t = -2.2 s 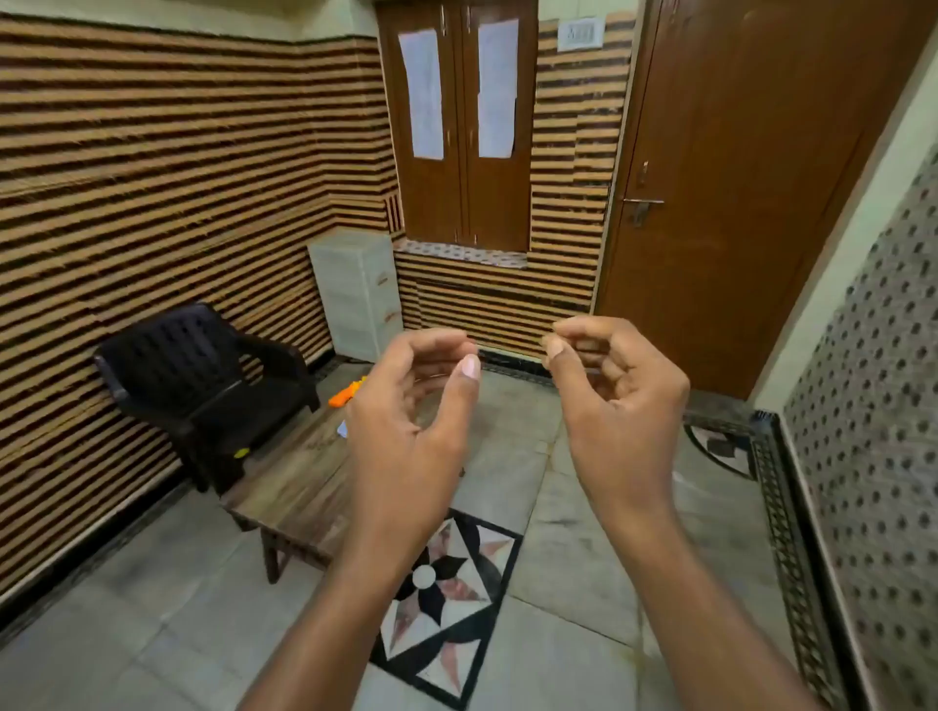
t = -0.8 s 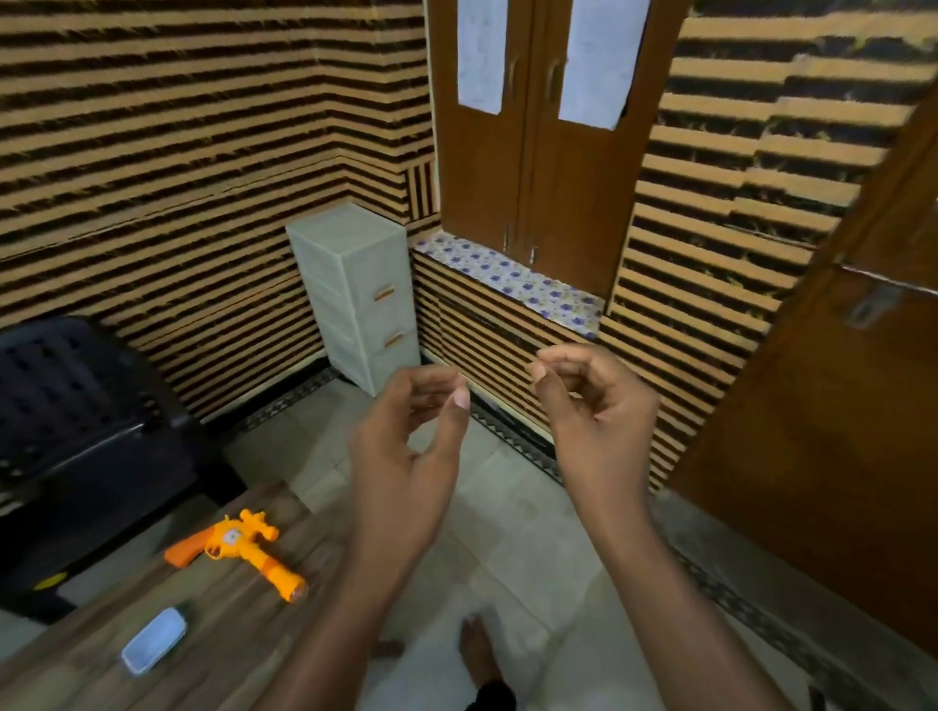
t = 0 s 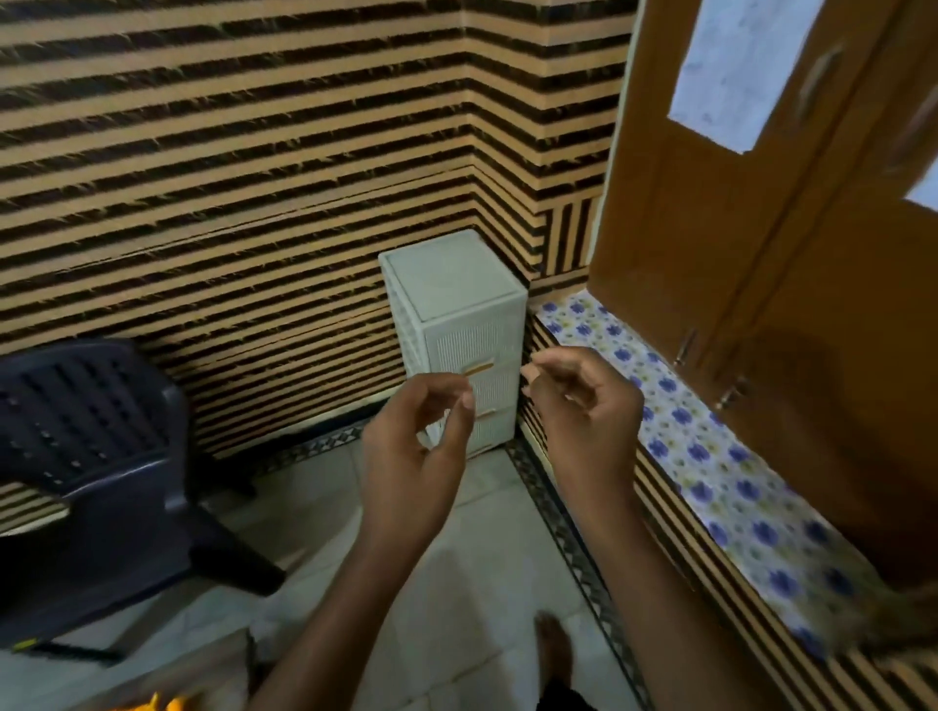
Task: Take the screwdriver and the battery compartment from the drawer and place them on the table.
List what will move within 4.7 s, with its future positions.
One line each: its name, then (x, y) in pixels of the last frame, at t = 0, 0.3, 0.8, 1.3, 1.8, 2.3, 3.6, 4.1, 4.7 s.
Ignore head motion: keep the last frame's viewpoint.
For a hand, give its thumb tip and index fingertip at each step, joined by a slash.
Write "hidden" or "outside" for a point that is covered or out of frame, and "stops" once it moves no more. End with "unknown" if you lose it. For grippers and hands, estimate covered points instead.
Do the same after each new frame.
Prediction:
ribbed drawer flap with orange handle: (476, 347) (476, 347) (476, 347) (484, 350) (491, 356) (488, 345) (476, 325) stops
left hand: (464, 393)/(468, 384) (463, 304)/(459, 303) (443, 319)/(438, 299) (439, 319)/(442, 309) (441, 319)/(445, 308) (440, 319)/(443, 308) (470, 365)/(470, 360) (457, 481)/(451, 465) unknown
right hand: (536, 370)/(531, 358) (507, 298)/(503, 291) (479, 363)/(481, 356) (485, 392)/(478, 369) (518, 396)/(505, 385) (511, 371)/(498, 368) (490, 357)/(503, 361) (499, 348)/(508, 356) (509, 362)/(511, 363)

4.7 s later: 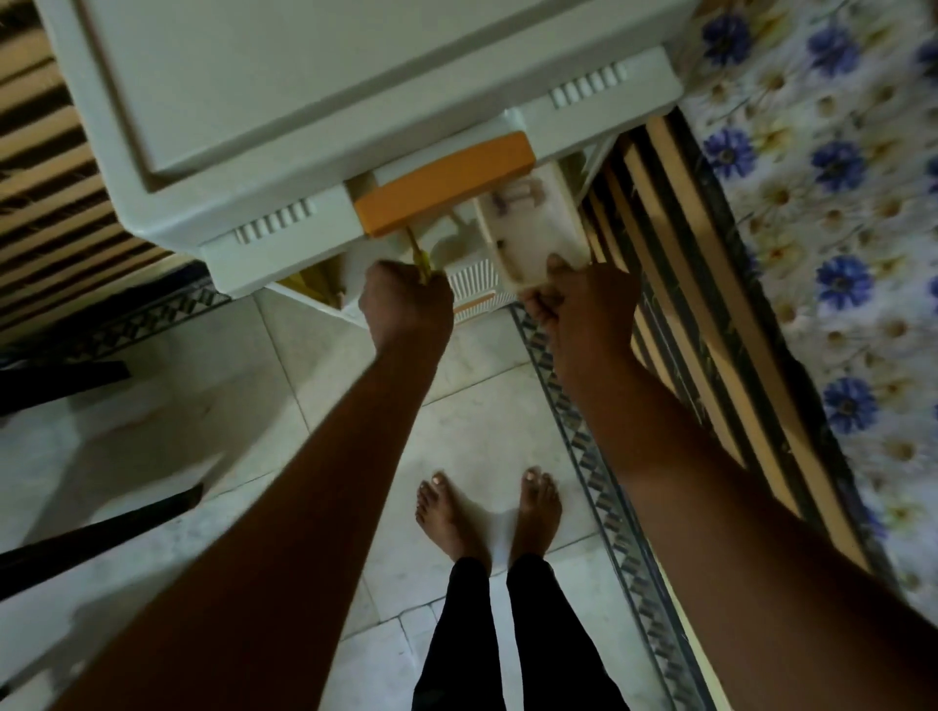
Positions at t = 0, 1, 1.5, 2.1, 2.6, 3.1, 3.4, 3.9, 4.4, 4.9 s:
yellow screwdriver: hidden (251, 2) outside (266, 1) (266, 1) (266, 1) (266, 1) (266, 1) outside outside
cream plastic battery container: (531, 227) outside outside outside outside outside outside outside outside outside
ribbed drawer flap with orange handle: (444, 176) (444, 176) (444, 176) (462, 220) (476, 271) (459, 213) (456, 212) (404, 279) stops
right hand: (546, 261)/(553, 268) outside outside (498, 323)/(482, 296) (512, 447)/(506, 384) (436, 292)/(486, 257) (368, 270)/(469, 231) (495, 50)/(549, 44) outside unknown

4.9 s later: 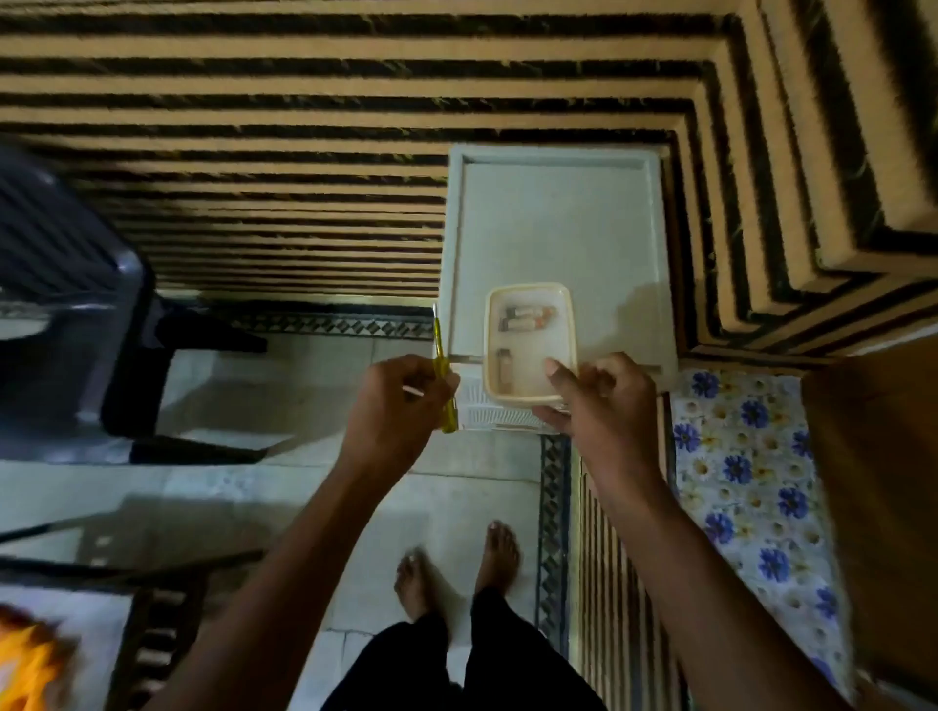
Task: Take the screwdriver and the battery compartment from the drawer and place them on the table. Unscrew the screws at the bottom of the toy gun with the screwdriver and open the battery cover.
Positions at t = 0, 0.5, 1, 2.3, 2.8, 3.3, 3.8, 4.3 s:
yellow screwdriver: (443, 372) outside outside outside outside outside outside outside
cream plastic battery container: (529, 343) (206, 600) outside outside outside outside outside outside
left hand: (451, 378)/(453, 384) outside outside outside outside outside outside outside
right hand: (548, 364)/(575, 381) (238, 635)/(265, 605) outside outside outside outside outside outside

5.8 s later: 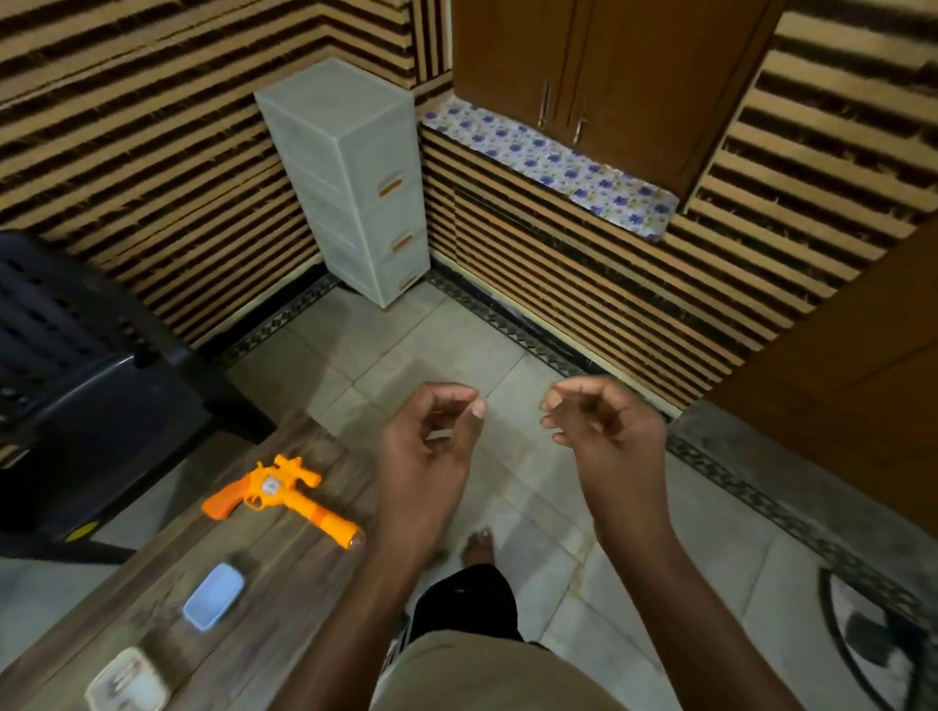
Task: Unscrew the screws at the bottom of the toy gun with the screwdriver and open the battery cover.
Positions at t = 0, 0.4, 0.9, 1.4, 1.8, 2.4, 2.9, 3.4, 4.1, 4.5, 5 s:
left hand: (476, 403)/(477, 399) (431, 219)/(432, 219) (359, 139)/(359, 137) (147, 185)/(151, 184) (15, 274)/(19, 272) outside (47, 495)/(33, 488) (94, 547)/(89, 553) (232, 595)/(231, 598) (185, 584)/(183, 588) (120, 557)/(121, 557)
right hand: (555, 401)/(556, 392) (485, 224)/(485, 216) (381, 119)/(379, 113) (183, 167)/(177, 159) (23, 254)/(16, 249) outside outside (42, 617)/(42, 617) (213, 633)/(215, 634) (160, 624)/(161, 626) (37, 585)/(38, 590)

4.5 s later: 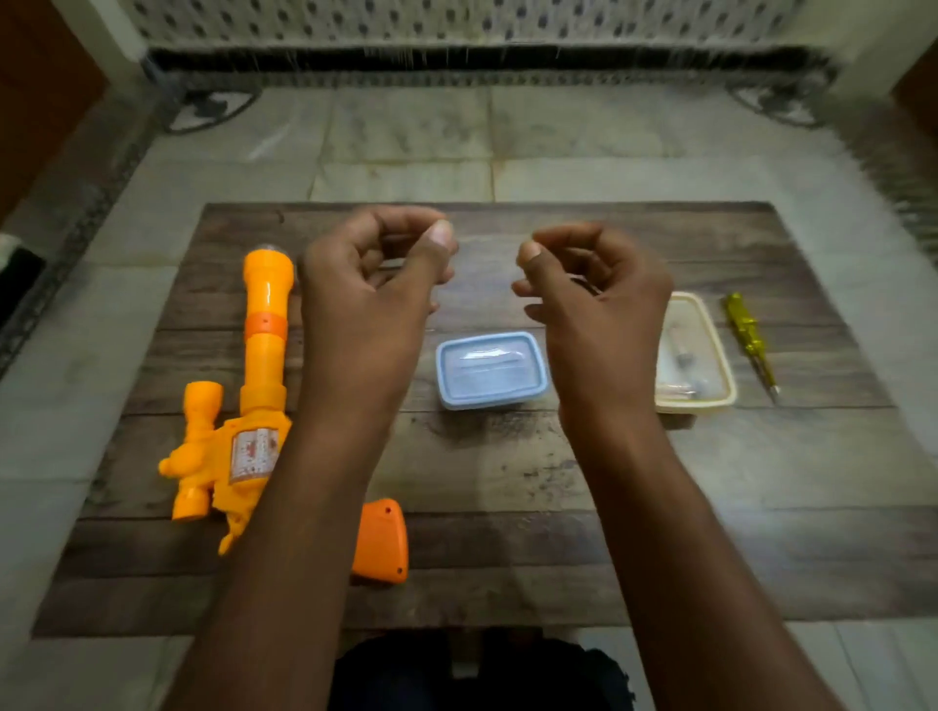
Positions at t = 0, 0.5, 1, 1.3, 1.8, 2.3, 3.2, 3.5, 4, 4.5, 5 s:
yellow screwdriver: (750, 343) (750, 343) (750, 343) (741, 333) (739, 405) (421, 428) (440, 417) (433, 425) (414, 437) (392, 461) (373, 482)
orange toy gun: (255, 440) (255, 440) (255, 440) (255, 440) (255, 440) (253, 449) (281, 411) stops
left hand: (439, 230)/(448, 227) (578, 528)/(576, 525) (613, 524)/(590, 469) (616, 527)/(592, 474) (516, 533)/(514, 497) (293, 516)/(197, 513) (367, 466)/(345, 446) (360, 456)/(329, 444) (364, 455)/(331, 446) (362, 458)/(325, 439) (363, 464)/(339, 443)
right hand: (534, 247)/(534, 246) (793, 484)/(792, 474) (786, 382)/(785, 372) (742, 355)/(752, 352) (745, 436)/(745, 430) (424, 457)/(404, 450) (425, 436)/(430, 388) (425, 456)/(420, 412) (405, 473)/(388, 436) (375, 480)/(373, 427) (380, 473)/(352, 441)

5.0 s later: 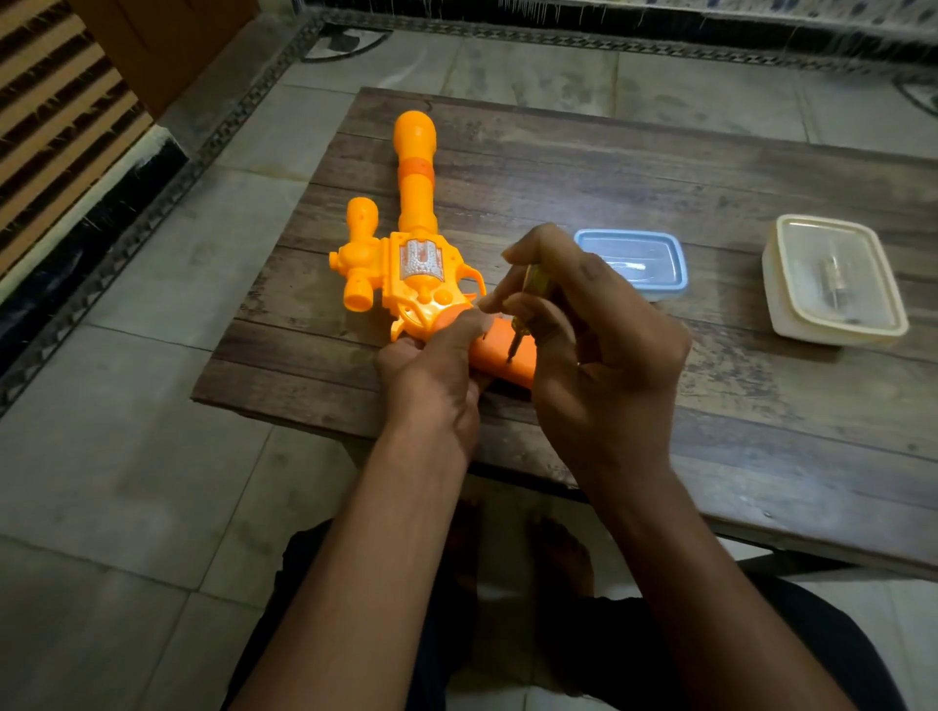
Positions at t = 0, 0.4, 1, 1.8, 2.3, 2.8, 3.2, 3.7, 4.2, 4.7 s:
yellow screwdriver: (528, 308) (547, 317) (523, 307) (539, 317) (533, 307) (546, 314) (529, 315) (540, 316) (532, 317) (538, 311)
left hand: (493, 320)/(465, 304) (499, 312)/(462, 298) (498, 314)/(471, 293) (500, 314)/(466, 301) (496, 312)/(455, 295) (499, 309)/(456, 299) (496, 307)/(448, 301) stops
right hand: (541, 294)/(529, 247) (566, 292)/(566, 257) (544, 312)/(515, 261) (546, 290)/(537, 271) (532, 273)/(535, 242) (577, 295)/(550, 269) (543, 288)/(525, 251) (554, 280)/(542, 260) (533, 276)/(529, 260) (557, 280)/(543, 259)

